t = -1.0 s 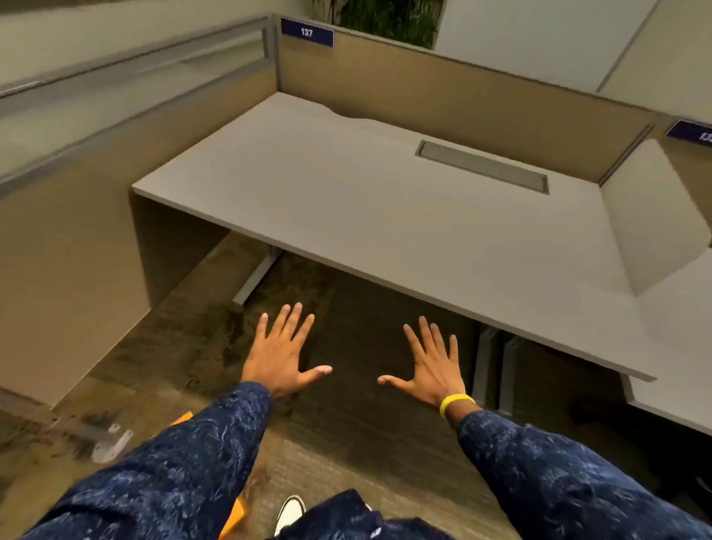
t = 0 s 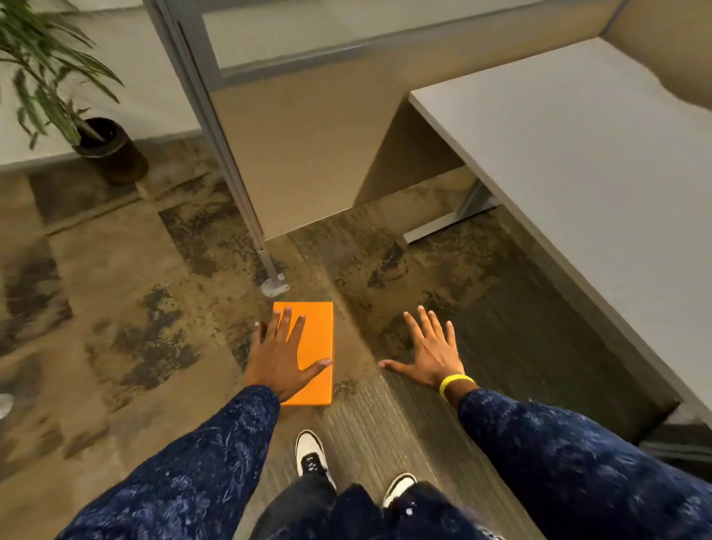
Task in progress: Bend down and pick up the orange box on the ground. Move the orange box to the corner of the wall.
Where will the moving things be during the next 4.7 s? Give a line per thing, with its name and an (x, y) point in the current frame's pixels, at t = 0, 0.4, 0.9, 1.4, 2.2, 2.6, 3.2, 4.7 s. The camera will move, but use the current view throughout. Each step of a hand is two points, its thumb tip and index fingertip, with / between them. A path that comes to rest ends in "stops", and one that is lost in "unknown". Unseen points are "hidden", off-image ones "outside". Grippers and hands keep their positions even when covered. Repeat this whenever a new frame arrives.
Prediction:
orange box: (306, 352) (306, 352) (306, 352) (302, 346) (307, 349) (339, 319) (404, 285) (432, 269)
left hand: (328, 357)/(298, 313) (272, 339)/(245, 315) (290, 345)/(263, 336) (293, 361)/(265, 357) (294, 364)/(276, 357) (327, 329)/(311, 324) (387, 289)/(373, 284) (412, 271)/(408, 262)
right hand: (379, 362)/(407, 311) (321, 335)/(347, 299) (318, 347)/(335, 320) (317, 358)/(339, 340) (322, 370)/(334, 354) (351, 344)/(368, 331) (414, 311)/(421, 301) (431, 289)/(445, 290)

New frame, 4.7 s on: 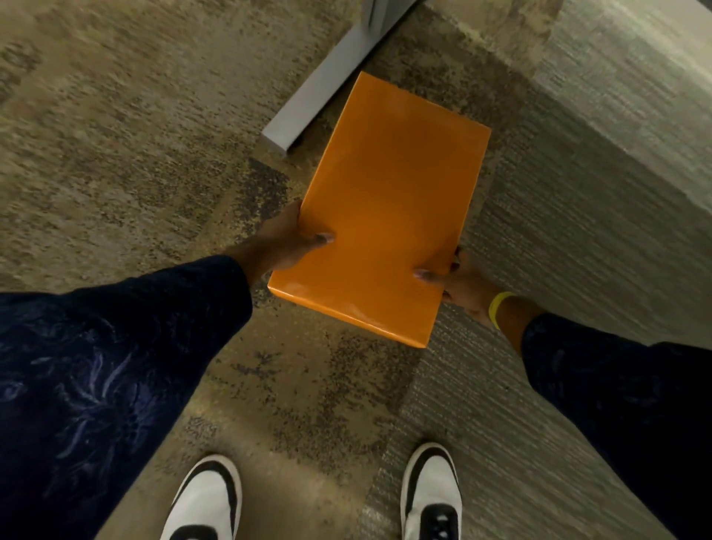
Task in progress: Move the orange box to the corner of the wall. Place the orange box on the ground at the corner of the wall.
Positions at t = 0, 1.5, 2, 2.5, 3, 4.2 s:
orange box: (385, 207) (392, 206) (390, 206) (389, 200) (381, 141) (374, 124)
left hand: (334, 238)/(311, 211) (352, 302)/(345, 223) (353, 282)/(336, 214) (347, 275)/(333, 205) (331, 208)/(323, 138) (310, 223)/(305, 134)
right hand: (410, 272)/(433, 247) (371, 307)/(424, 253) (378, 288)/(434, 243) (375, 284)/(438, 238) (360, 217)/(427, 181) (347, 234)/(405, 185)

